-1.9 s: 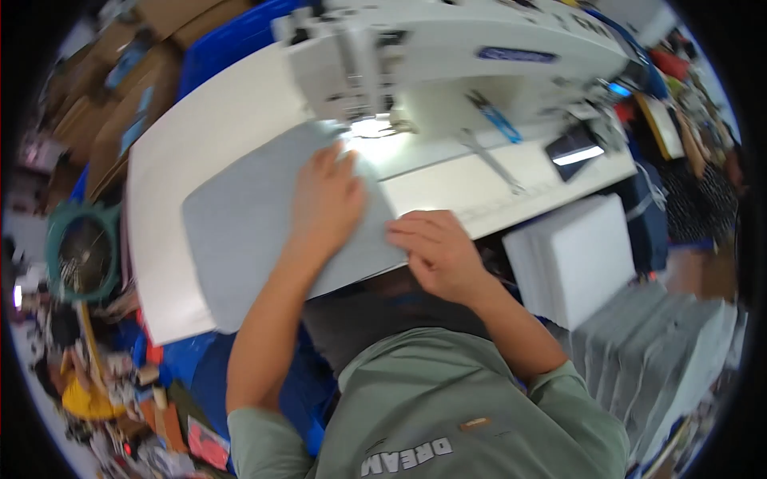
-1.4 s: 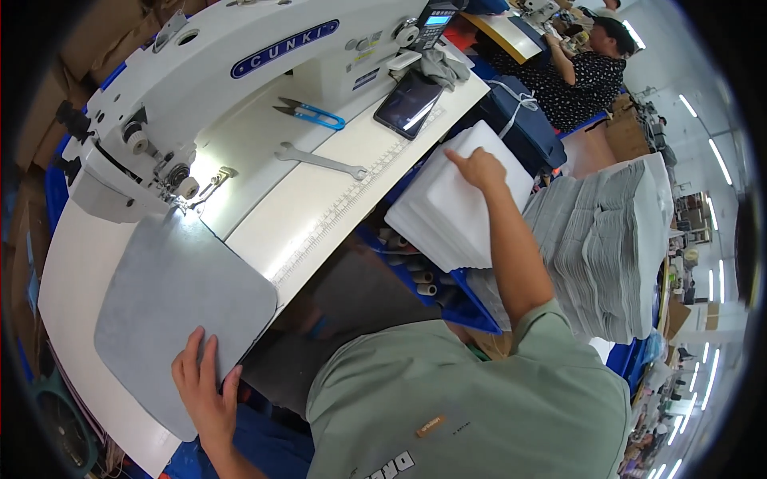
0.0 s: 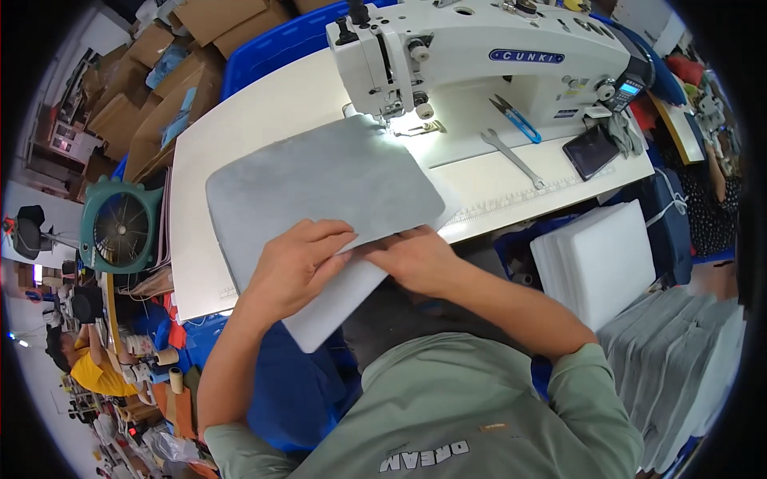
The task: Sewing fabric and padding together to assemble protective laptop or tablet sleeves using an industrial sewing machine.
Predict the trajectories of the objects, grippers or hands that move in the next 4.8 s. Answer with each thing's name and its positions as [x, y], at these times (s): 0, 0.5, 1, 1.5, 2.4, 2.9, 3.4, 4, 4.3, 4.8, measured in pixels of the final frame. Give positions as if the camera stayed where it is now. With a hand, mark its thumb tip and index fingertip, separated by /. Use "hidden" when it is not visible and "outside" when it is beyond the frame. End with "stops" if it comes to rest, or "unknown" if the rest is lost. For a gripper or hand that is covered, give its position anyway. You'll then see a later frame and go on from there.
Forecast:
grey and navy fabric sleeve panel: [321, 198] [319, 205] [322, 229] [333, 229] [318, 200] [323, 199] [329, 199] [333, 200] [330, 200] [319, 201]
white foam padding sheet: [339, 291] [290, 303] [299, 326] hidden hidden [402, 213] hidden hidden hidden hidden
left hand: [340, 259]/[351, 238] [238, 271]/[250, 286] [259, 315]/[277, 323] [280, 320]/[298, 331] [334, 262]/[312, 222] [377, 234]/[375, 214] [372, 242]/[380, 215] [353, 253]/[394, 216] [356, 250]/[394, 224] [376, 182]/[370, 162]
right hand: [382, 263]/[359, 247] [332, 289]/[311, 276] [342, 297]/[320, 280] [327, 297]/[320, 287] [407, 242]/[410, 194] [431, 231]/[438, 192] [406, 243]/[397, 253] [417, 253]/[412, 248] [418, 243]/[419, 234] [417, 247]/[420, 243]

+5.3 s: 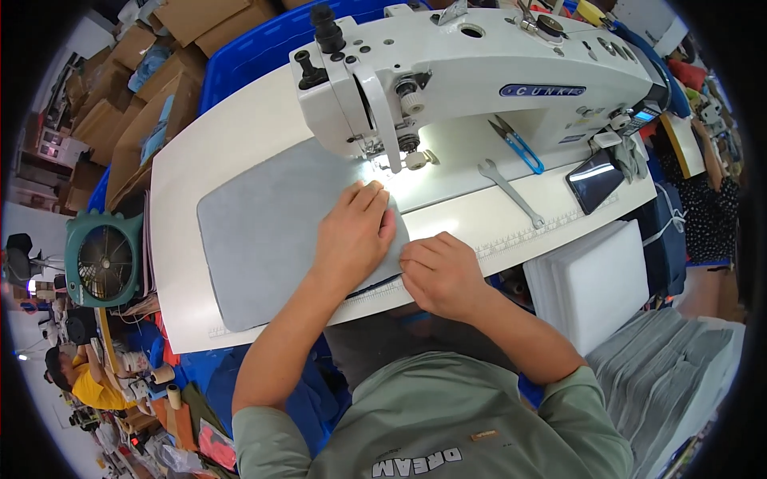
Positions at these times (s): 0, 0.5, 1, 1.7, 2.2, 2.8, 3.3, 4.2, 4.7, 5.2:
grey and navy fabric sleeve panel: [297, 232] [293, 209] [289, 194] [291, 190] [288, 188] [291, 189] [285, 185] [280, 167] [274, 165] [270, 200]
left hand: [387, 215]/[387, 194] [380, 210]/[384, 195] [361, 223]/[382, 196] [345, 226]/[358, 216] [343, 223]/[335, 207] [357, 230]/[377, 207] [334, 233]/[373, 210] [334, 206]/[367, 187] [337, 206]/[364, 186] [349, 212]/[365, 184]
right hand: [407, 276]/[414, 273] [399, 244]/[399, 239] [389, 219]/[396, 219] [407, 208]/[398, 200] [404, 208]/[401, 203] [399, 222]/[399, 213] [402, 227]/[395, 212] [401, 203]/[392, 193] [398, 204]/[392, 196] [405, 188]/[397, 180]

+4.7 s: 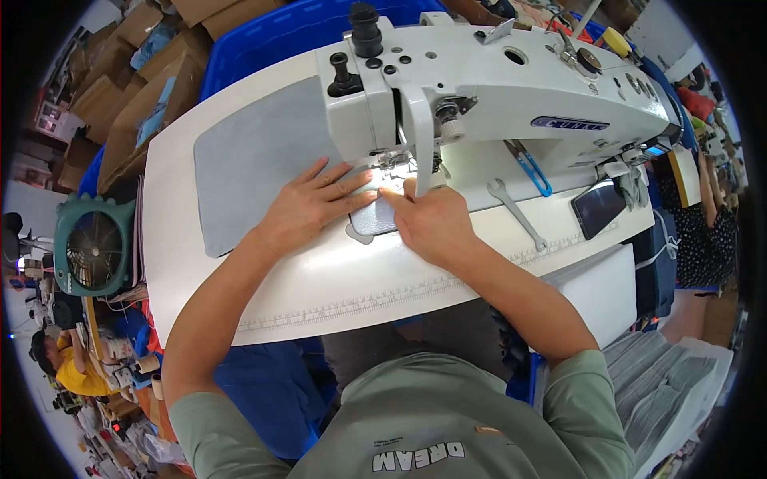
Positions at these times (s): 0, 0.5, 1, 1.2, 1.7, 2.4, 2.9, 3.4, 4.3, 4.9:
grey and navy fabric sleeve panel: [279, 162] [272, 198] [305, 265] [309, 270] [326, 282] [320, 273] [326, 263] [324, 259] [325, 259] [329, 270]
left hand: [341, 210]/[371, 192] [353, 216]/[372, 189] [392, 214]/[384, 182] [391, 216]/[380, 185] [369, 212]/[360, 211] [385, 234]/[388, 206] [392, 223]/[387, 198] [397, 362]/[410, 374] [396, 346]/[405, 343] [386, 332]/[400, 333]
right hand: [405, 213]/[400, 205] [413, 197]/[406, 188] [424, 181]/[418, 174] [421, 183]/[413, 176] [412, 210]/[404, 196] [391, 325]/[390, 349] [416, 312]/[406, 335] [399, 325]/[399, 338] [418, 321]/[418, 334] [414, 352]/[410, 339]

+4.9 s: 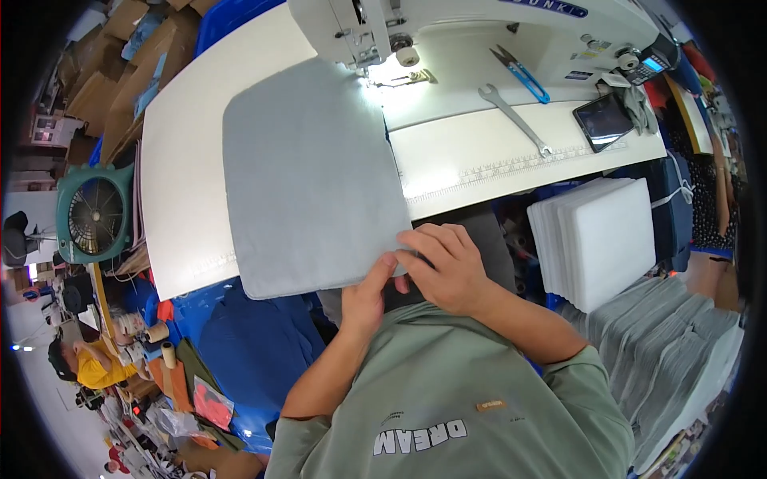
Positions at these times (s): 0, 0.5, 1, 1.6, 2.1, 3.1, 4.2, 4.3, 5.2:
grey and navy fabric sleeve panel: [316, 182] [312, 176] [305, 145] [296, 114] [296, 98] [280, 69] [262, 82] [256, 93] [272, 153]
left hand: [382, 250]/[399, 253] [345, 177]/[328, 150] [390, 143]/[386, 118] [378, 129]/[377, 108] [356, 140]/[377, 116] [334, 127]/[363, 112] [328, 125]/[365, 99] [331, 129]/[365, 100] [367, 127]/[362, 101]
right hand: [414, 270]/[406, 252] [416, 271]/[411, 260] [415, 230]/[410, 220] [393, 178]/[402, 180] [391, 150]/[398, 150] [395, 119]/[383, 104] [397, 120]/[381, 104] [396, 116]/[381, 102] [394, 98]/[393, 95]

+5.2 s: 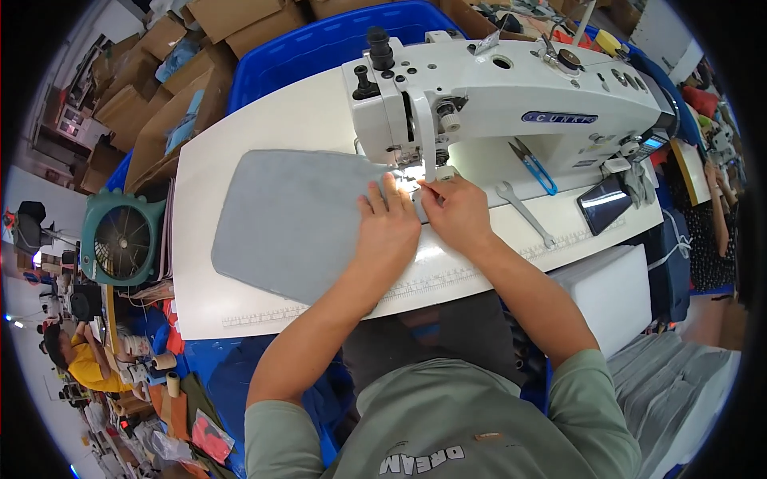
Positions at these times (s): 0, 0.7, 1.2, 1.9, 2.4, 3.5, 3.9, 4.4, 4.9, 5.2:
grey and navy fabric sleeve panel: [312, 228] [316, 230] [271, 188] [271, 205] [237, 202] [183, 190] [278, 236] [287, 283] [291, 281] [268, 253]
blue thread snips: [535, 168] [535, 168] [535, 168] [535, 168] [529, 152] [475, 177] [539, 166] stops
left hand: [398, 213]/[395, 188] [385, 215]/[386, 183] [320, 232]/[301, 203] [317, 227]/[315, 194] [282, 220]/[280, 187] [210, 229]/[200, 219] [169, 309]/[159, 300] [203, 289]/[207, 277] [207, 288]/[205, 276] [194, 285]/[193, 274]
right hand: [424, 191]/[423, 187] [411, 193]/[406, 190] [402, 196]/[399, 198] [447, 194]/[441, 185] [534, 170]/[532, 158] [482, 193]/[488, 173] [454, 225]/[450, 208] [345, 203]/[349, 204] [352, 194]/[357, 201] [349, 192]/[353, 200]

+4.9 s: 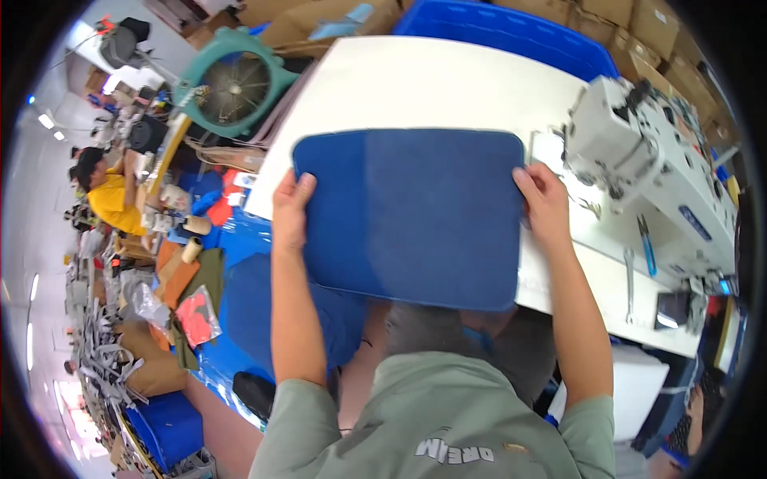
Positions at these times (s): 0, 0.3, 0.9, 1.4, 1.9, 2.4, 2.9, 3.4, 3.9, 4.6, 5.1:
grey and navy fabric sleeve panel: [410, 216] [400, 176] [406, 167] [401, 195] [436, 252] [434, 253] [426, 251] [423, 258] [416, 248] [415, 233] [417, 228]
left hand: [307, 175]/[309, 163] [292, 166]/[295, 155] [284, 172]/[287, 158] [253, 211]/[274, 192] [346, 220]/[342, 201] [338, 229]/[333, 208] [340, 227]/[338, 214] [354, 230]/[350, 219] [319, 214]/[316, 199] [338, 190]/[337, 185] [337, 189]/[333, 185]
right hand: [515, 172]/[512, 180] [511, 168]/[506, 177] [533, 160]/[511, 179] [508, 182]/[506, 175] [502, 190]/[496, 198] [511, 181]/[496, 177] [505, 186]/[500, 184] [514, 182]/[511, 186] [485, 191]/[480, 197] [487, 198]/[495, 212] [487, 200]/[498, 213]

